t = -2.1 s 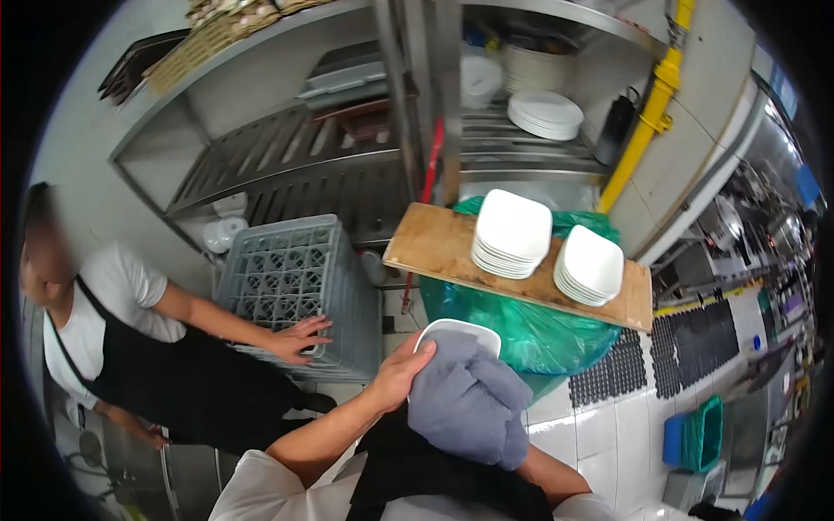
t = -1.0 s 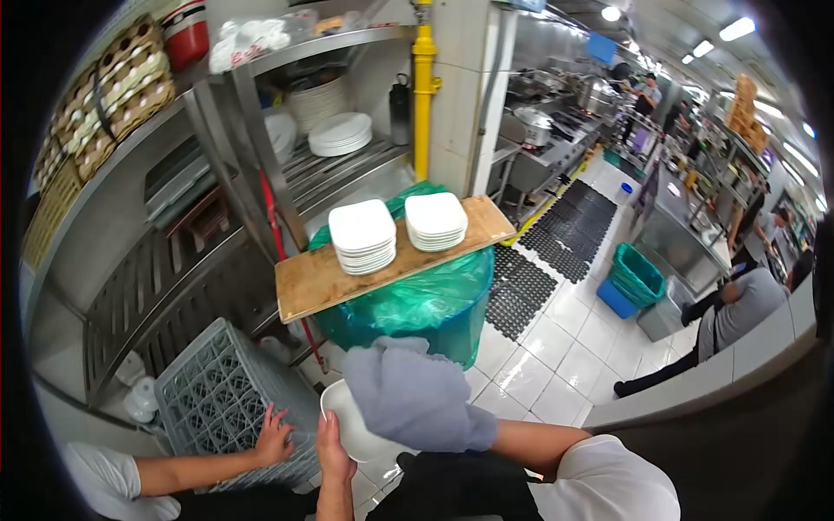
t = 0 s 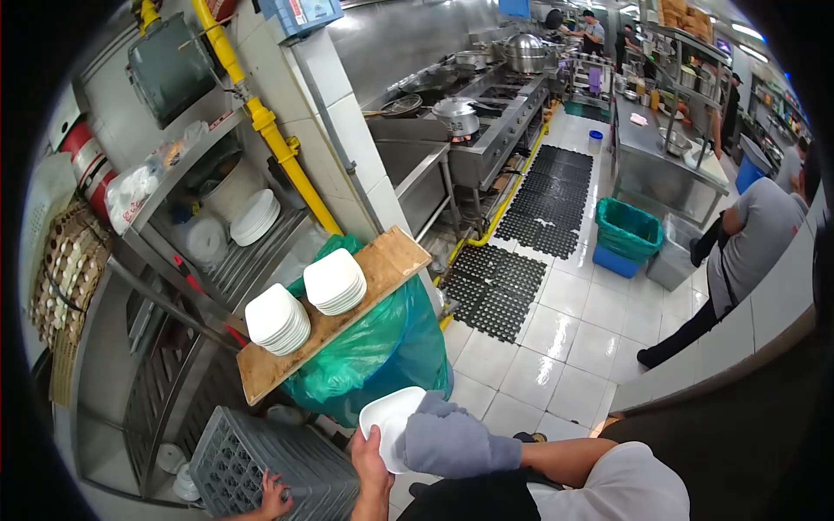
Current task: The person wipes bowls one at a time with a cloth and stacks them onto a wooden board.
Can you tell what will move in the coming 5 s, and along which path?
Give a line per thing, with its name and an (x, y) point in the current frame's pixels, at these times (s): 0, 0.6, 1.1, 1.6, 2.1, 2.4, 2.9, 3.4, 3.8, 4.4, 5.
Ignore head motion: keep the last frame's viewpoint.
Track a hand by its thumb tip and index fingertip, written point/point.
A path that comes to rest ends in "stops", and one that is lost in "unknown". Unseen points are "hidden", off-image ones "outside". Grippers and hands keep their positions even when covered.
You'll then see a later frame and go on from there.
grey-blue cloth: (451, 442) (451, 415) (495, 429) (467, 382) (396, 258) (387, 262) (388, 266) (400, 274) (436, 339) (443, 317) (315, 359)
white square bowl: (394, 427) (437, 459) (438, 455) (411, 406) (348, 262) (343, 271) (335, 274) stops
white square bowl: (271, 314) (271, 314) (271, 314) (271, 314) (271, 314) (271, 314) (271, 314) (271, 314) (269, 312) (256, 309) (285, 367)
left hand: (378, 427)/(374, 411) (404, 452)/(377, 415) (417, 446)/(421, 434) (384, 423)/(388, 413) (336, 409)/(328, 396) (320, 361)/(307, 348) (328, 292)/(303, 293) (281, 343)/(272, 321) (269, 340)/(271, 332) (269, 327)/(265, 320) (299, 378)/(290, 363)
right hand: (432, 439)/(425, 436) (442, 456)/(410, 443) (462, 457)/(441, 448) (445, 374)/(442, 363) (367, 253)/(371, 247) (357, 257)/(363, 252) (365, 256)/(369, 255) (383, 275)/(385, 261) (405, 342)/(406, 341) (418, 333)/(411, 326) (317, 351)/(290, 347)

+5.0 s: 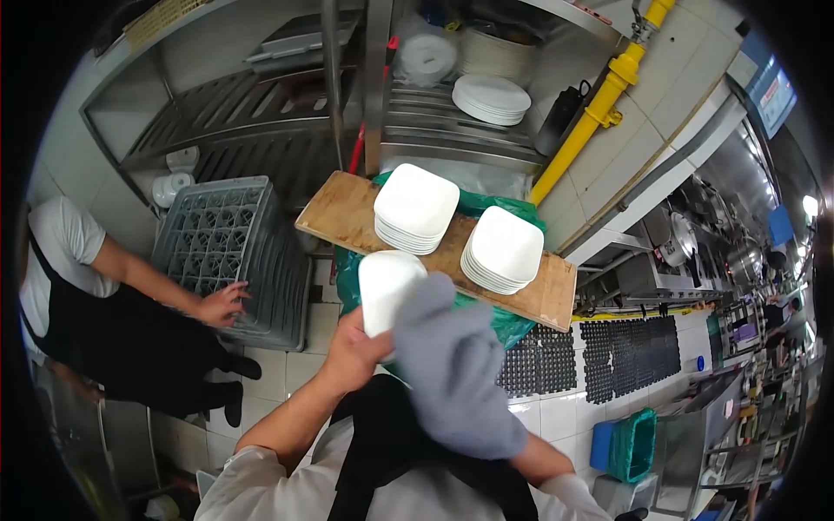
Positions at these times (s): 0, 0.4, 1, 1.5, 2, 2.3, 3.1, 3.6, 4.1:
grey-blue cloth: (452, 367) (441, 326) (460, 312) (498, 355) (474, 373) (496, 342) (456, 352) (490, 381) (472, 389)
white square bowl: (391, 292) (376, 322) (400, 317) (416, 303) (402, 329) (390, 331) (406, 332) (407, 314) (421, 310)
left hand: (397, 330)/(402, 297) (365, 353)/(377, 316) (419, 362)/(415, 332) (361, 312)/(378, 286) (382, 331)/(397, 324) (365, 328)/(385, 316) (409, 326)/(408, 289) (377, 293)/(394, 280) (395, 303)/(402, 279)
right hand: (458, 354)/(443, 326) (391, 318)/(372, 279) (443, 288)/(445, 267) (461, 323)/(482, 296) (449, 364)/(453, 330) (476, 353)/(519, 317) (429, 358)/(430, 317) (467, 384)/(468, 347) (464, 358)/(472, 337)

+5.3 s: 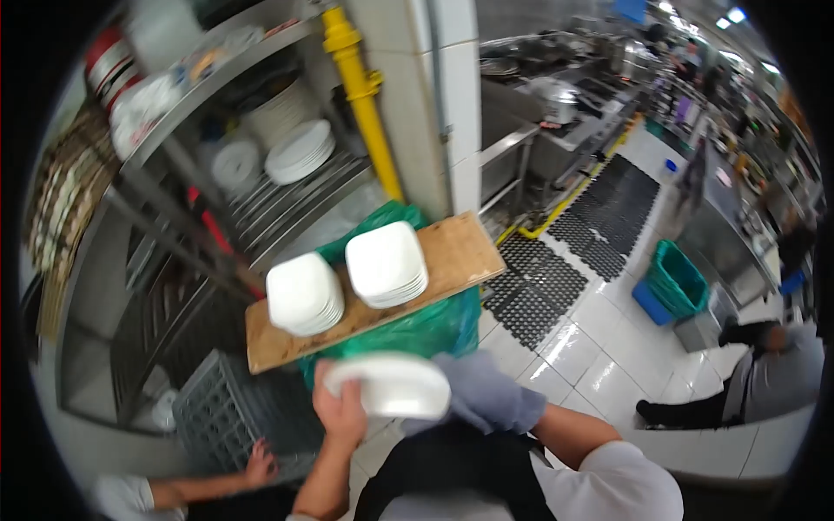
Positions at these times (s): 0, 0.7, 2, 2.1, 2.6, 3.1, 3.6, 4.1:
grey-blue cloth: (482, 393) (527, 395) (490, 405) (494, 404) (490, 393) (345, 373) (416, 366) (394, 384)
white square bowl: (387, 386) (378, 255) stops
white square bowl: (301, 289) (301, 289) (302, 288) (301, 289) (282, 298) (299, 330) (322, 368) (352, 364)
left hand: (350, 375)/(351, 369) (348, 262)/(341, 246) (294, 327)/(298, 315) (301, 325)/(301, 312) (299, 328)/(298, 314) (380, 422)/(382, 407) (337, 399)/(338, 378) (311, 382)/(330, 358)
right hand: (442, 383)/(441, 379) (484, 399)/(497, 382) (474, 399)/(465, 379) (451, 400)/(450, 376) (465, 397)/(458, 394) (347, 326)/(339, 317) (410, 401)/(376, 389) (346, 407)/(320, 349)

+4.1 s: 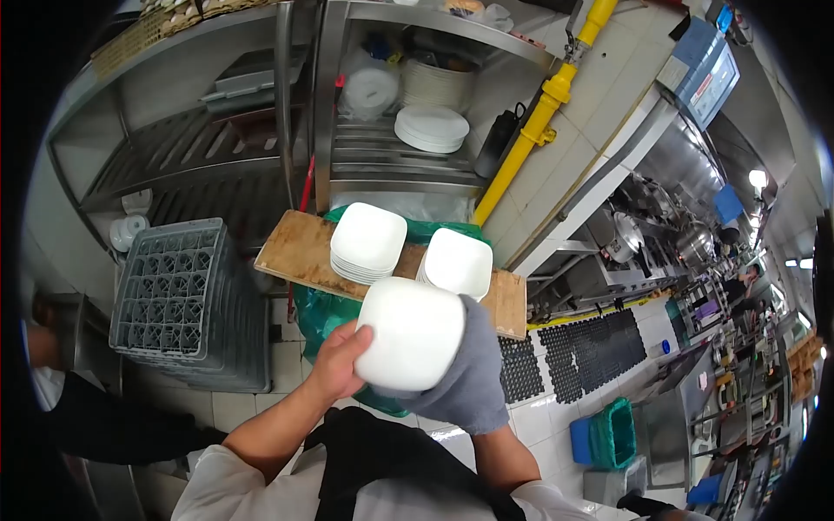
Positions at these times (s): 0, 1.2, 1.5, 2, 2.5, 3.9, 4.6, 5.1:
grey-blue cloth: (469, 374) (426, 400) (484, 370) (457, 403) (460, 405) (525, 438) (485, 432) (518, 431)
white square bowl: (409, 333) (405, 345) (403, 352) (410, 330) (423, 331) (460, 262) stops
left hand: (368, 325)/(394, 316) (384, 315)/(401, 310) (391, 322)/(403, 314) (390, 307)/(398, 295) (411, 307)/(419, 300) (426, 227)/(415, 209) (340, 262)/(346, 259) (349, 271)/(358, 253)
right hand: (396, 369)/(424, 306) (411, 401)/(407, 369) (451, 370)/(458, 341) (437, 393)/(435, 377) (435, 400)/(441, 390) (503, 426)/(508, 411) (457, 435)/(476, 399) (506, 429)/(503, 421)

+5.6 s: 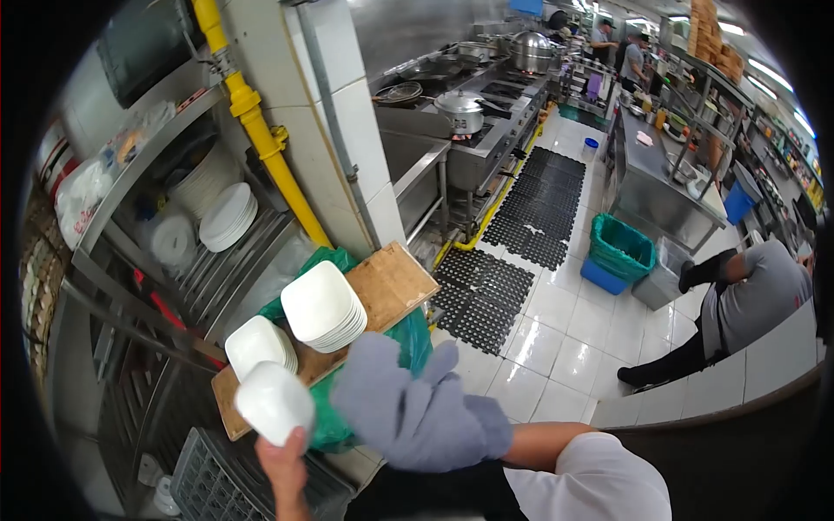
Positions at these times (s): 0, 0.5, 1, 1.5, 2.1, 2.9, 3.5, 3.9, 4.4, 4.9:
grey-blue cloth: (414, 406) (350, 387) (323, 383) (382, 405) (368, 407) (405, 384) (369, 435) (455, 406) (479, 401) (460, 403)
white square bowl: (275, 402) (310, 431) (315, 428) (323, 406) (335, 428) (327, 427) (309, 401) (290, 311) (316, 297) (315, 298)
left hand: (301, 429)/(287, 410) (324, 459)/(316, 433) (350, 449)/(345, 433) (305, 428)/(293, 406) (309, 431)/(325, 408) (306, 436)/(302, 405) (285, 410)/(283, 388) (255, 310)/(249, 304) (296, 305)/(292, 301) (352, 317)/(339, 283)
right hand: (408, 382)/(403, 377) (314, 411)/(285, 394) (317, 394)/(295, 367) (346, 409)/(327, 381) (379, 428)/(350, 390) (385, 360)/(362, 362) (353, 454)/(320, 429) (415, 414)/(403, 398) (445, 405)/(428, 389) (421, 410)/(406, 400)

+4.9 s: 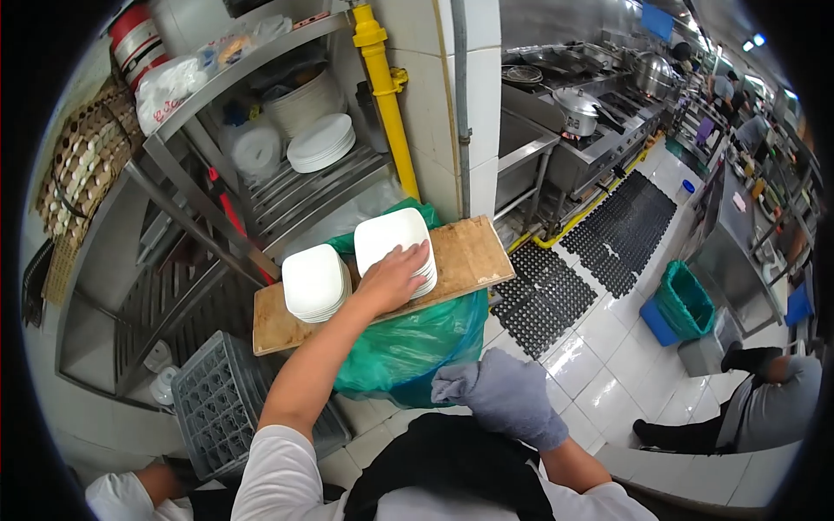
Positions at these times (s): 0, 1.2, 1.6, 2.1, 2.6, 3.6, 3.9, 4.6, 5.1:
grey-blue cloth: (503, 396) (497, 403) (502, 398) (437, 384) (372, 339) (423, 349) (436, 357) (418, 385) (401, 387)
white square bowl: (313, 279) (315, 280) (314, 281) (299, 331) (344, 383) (347, 356) (352, 345) (361, 354) (372, 359)
left hand: (425, 276)/(422, 238) (304, 315)/(304, 307) (312, 315)/(308, 296) (312, 354)/(308, 333) (360, 422)/(360, 388) (358, 406)/(355, 375) (313, 371)/(322, 335) (331, 377)/(357, 364) (326, 359)/(349, 334)
right hand: (464, 390)/(453, 376) (455, 402)/(456, 394) (486, 395)/(482, 370) (414, 378)/(410, 335) (341, 362)/(328, 315) (380, 341)/(372, 284) (386, 354)/(381, 305) (392, 378)/(369, 343) (380, 397)/(363, 373)

